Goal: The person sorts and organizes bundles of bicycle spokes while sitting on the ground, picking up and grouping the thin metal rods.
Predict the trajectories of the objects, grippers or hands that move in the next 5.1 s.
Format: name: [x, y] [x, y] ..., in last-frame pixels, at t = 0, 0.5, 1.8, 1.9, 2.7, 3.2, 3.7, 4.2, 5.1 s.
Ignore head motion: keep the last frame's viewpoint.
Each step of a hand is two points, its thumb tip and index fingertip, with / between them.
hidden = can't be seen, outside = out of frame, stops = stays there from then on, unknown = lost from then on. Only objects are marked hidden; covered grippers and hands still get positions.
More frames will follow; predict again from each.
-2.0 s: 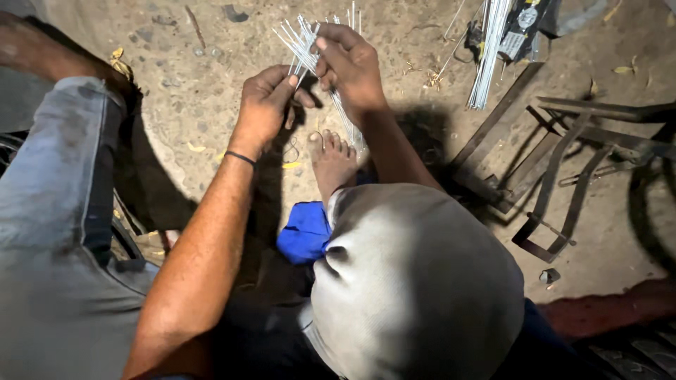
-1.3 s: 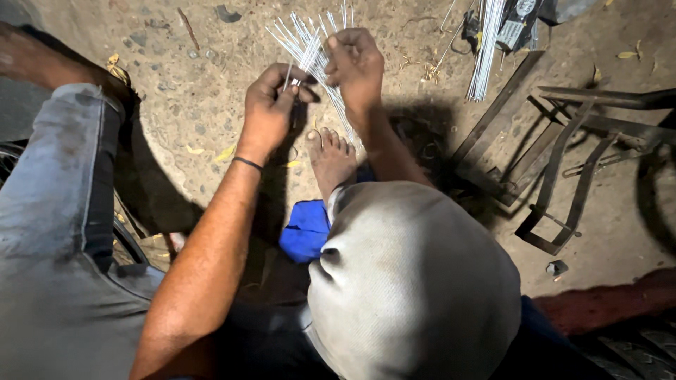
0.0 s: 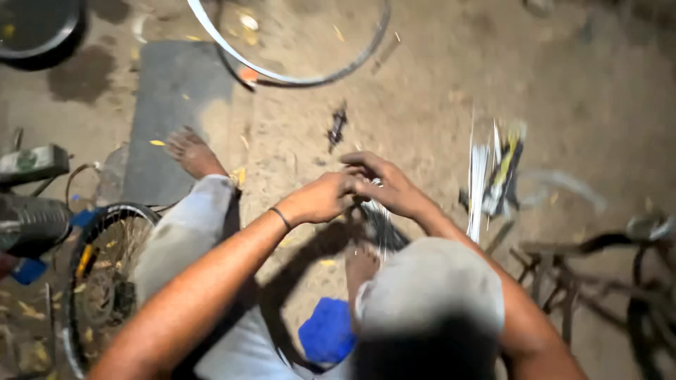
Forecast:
small bunch of silver spokes: [354, 187] [324, 187] [327, 167] [328, 167] [333, 170] [324, 174] [325, 171] stops
left hand: [358, 190]/[358, 181] [338, 189]/[347, 193] [343, 172]/[345, 169] [343, 173]/[346, 169] [344, 180]/[343, 182] [345, 168]/[346, 170] stops
right hand: [346, 176]/[336, 152] [359, 174]/[357, 179] [361, 158]/[354, 153] [360, 158]/[355, 153] [358, 162]/[354, 155] [357, 159]/[359, 163] [354, 162]/[353, 159] [359, 162]/[353, 161] [360, 162]/[355, 160]

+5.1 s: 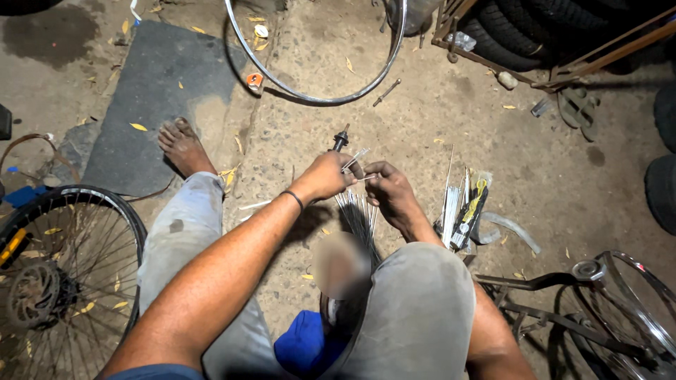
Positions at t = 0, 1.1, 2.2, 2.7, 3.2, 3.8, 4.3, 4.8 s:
small bunch of silver spokes: [336, 175] [336, 177] [338, 178] [333, 173] [329, 172] [312, 176] stops
left hand: [353, 181]/[356, 177] [351, 182]/[355, 179] [353, 178]/[351, 183] [351, 169]/[348, 169] [352, 171]/[348, 167] [336, 177]/[348, 177] [351, 178]/[352, 173] [340, 176]/[351, 172]
right hand: [372, 175]/[366, 173] [367, 177]/[364, 172] [379, 170]/[379, 175] [382, 164]/[379, 163] [373, 166]/[370, 160] [379, 159]/[374, 173] [370, 164]/[377, 181] [373, 167]/[375, 181]

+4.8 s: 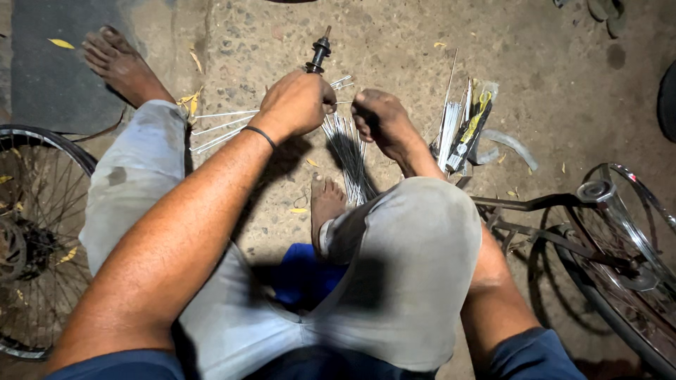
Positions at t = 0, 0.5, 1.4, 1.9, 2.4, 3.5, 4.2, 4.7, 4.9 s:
small bunch of silver spokes: [280, 112] [279, 114] [282, 119] [280, 121] [279, 121] [300, 120] [286, 120] [290, 121] [279, 137]
large bundle of silver spokes: [348, 156] [348, 156] [348, 156] [348, 156] [348, 156] [348, 156] [348, 156] [340, 145] [342, 147]
left hand: [321, 108]/[333, 103] [326, 114]/[330, 107] [321, 115]/[331, 110] [317, 116]/[330, 111] [317, 117]/[327, 111] [332, 127]/[332, 122] [313, 131]/[318, 125] [290, 131]/[307, 97] [286, 133]/[296, 122]
right hand: [361, 95]/[363, 112] [362, 105]/[354, 100] [358, 101]/[351, 100] [360, 104]/[352, 101] [363, 106]/[357, 101] [387, 137]/[390, 128] [384, 153]/[389, 138] [337, 154]/[353, 143] [344, 152]/[348, 147]

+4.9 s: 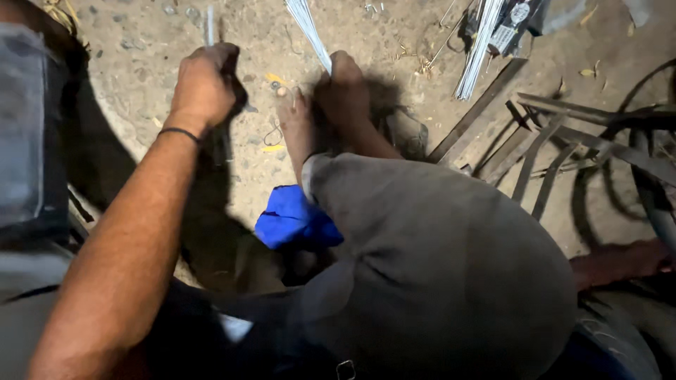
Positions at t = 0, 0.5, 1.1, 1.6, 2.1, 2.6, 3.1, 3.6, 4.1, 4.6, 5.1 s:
small bunch of silver spokes: [214, 84] [221, 66] stops
large bundle of silver spokes: [327, 65] [289, 73] [297, 71] [325, 67] [311, 42] stops
small bunch of silver spokes: hidden hidden [241, 43] [235, 58] [268, 62] [272, 64] [255, 62] [268, 72] [251, 81] [249, 87] [252, 91]
left hand: [226, 74]/[236, 49] [290, 56]/[280, 59] [251, 42]/[248, 36] [237, 28]/[256, 39] [277, 55]/[296, 58] [279, 72]/[276, 85] [268, 49]/[279, 56] [284, 86]/[286, 97] [278, 81]/[276, 81] [279, 88]/[279, 87] [278, 92]/[269, 102]
right hand: [329, 77]/[334, 68] [284, 86]/[277, 79] [294, 73]/[288, 69] [329, 79]/[336, 71] [293, 17]/[293, 10] outside [296, 120]/[281, 107] [283, 73]/[282, 62] [298, 65]/[287, 51] [296, 73]/[288, 63] [290, 71]/[284, 68]

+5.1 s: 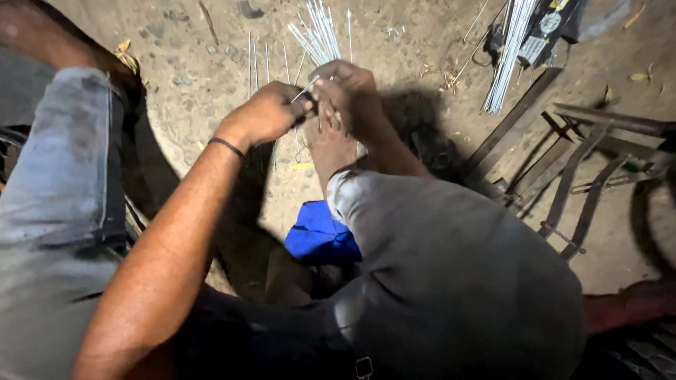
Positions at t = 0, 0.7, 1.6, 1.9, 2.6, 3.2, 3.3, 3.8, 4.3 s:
small bunch of silver spokes: [285, 106] [270, 118] [258, 124] [257, 122] [243, 118] [248, 122] [246, 122] [251, 124] [251, 128]
left hand: [309, 105]/[300, 114] [305, 96]/[301, 95] [301, 108]/[297, 105] [298, 106]/[299, 106] [296, 105]/[294, 105] [294, 104]/[298, 106] [293, 103]/[298, 106] [298, 111]/[300, 111] [294, 109]/[299, 110]
right hand: [320, 85]/[315, 82] [327, 80]/[325, 82] [329, 96]/[316, 83] [325, 94]/[319, 83] [318, 100]/[324, 112] [325, 97]/[318, 89] [325, 97]/[320, 89] [326, 102]/[318, 96] [331, 95]/[325, 92]

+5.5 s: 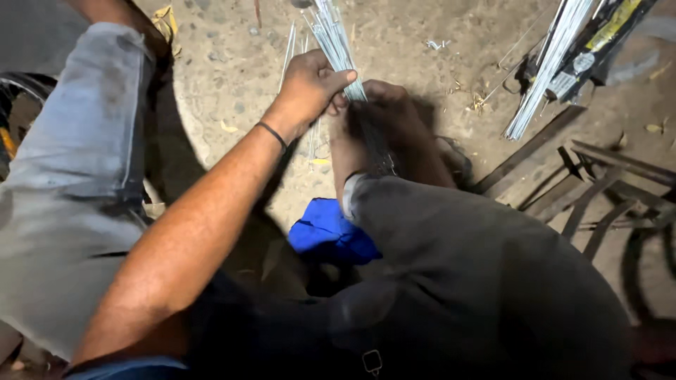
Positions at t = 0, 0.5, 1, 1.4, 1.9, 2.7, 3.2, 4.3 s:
large bundle of silver spokes: [351, 82] [371, 85] [397, 75] stops
small bunch of silver spokes: hidden [314, 74] [320, 86] [335, 101] [332, 101] [327, 101] [308, 108] [310, 121]
left hand: [350, 77]/[345, 81] [310, 56]/[313, 58] [329, 53]/[346, 55] [356, 81]/[368, 87] [352, 84]/[362, 83] [344, 79]/[347, 90] [320, 65]/[336, 77] [328, 58]/[343, 92]
right hand: [354, 107]/[350, 105] [366, 93]/[365, 90] [373, 78]/[377, 67] [377, 47]/[364, 42] [364, 56]/[370, 35] [418, 29]/[414, 26] [400, 99]/[387, 81] [355, 128]/[341, 107]

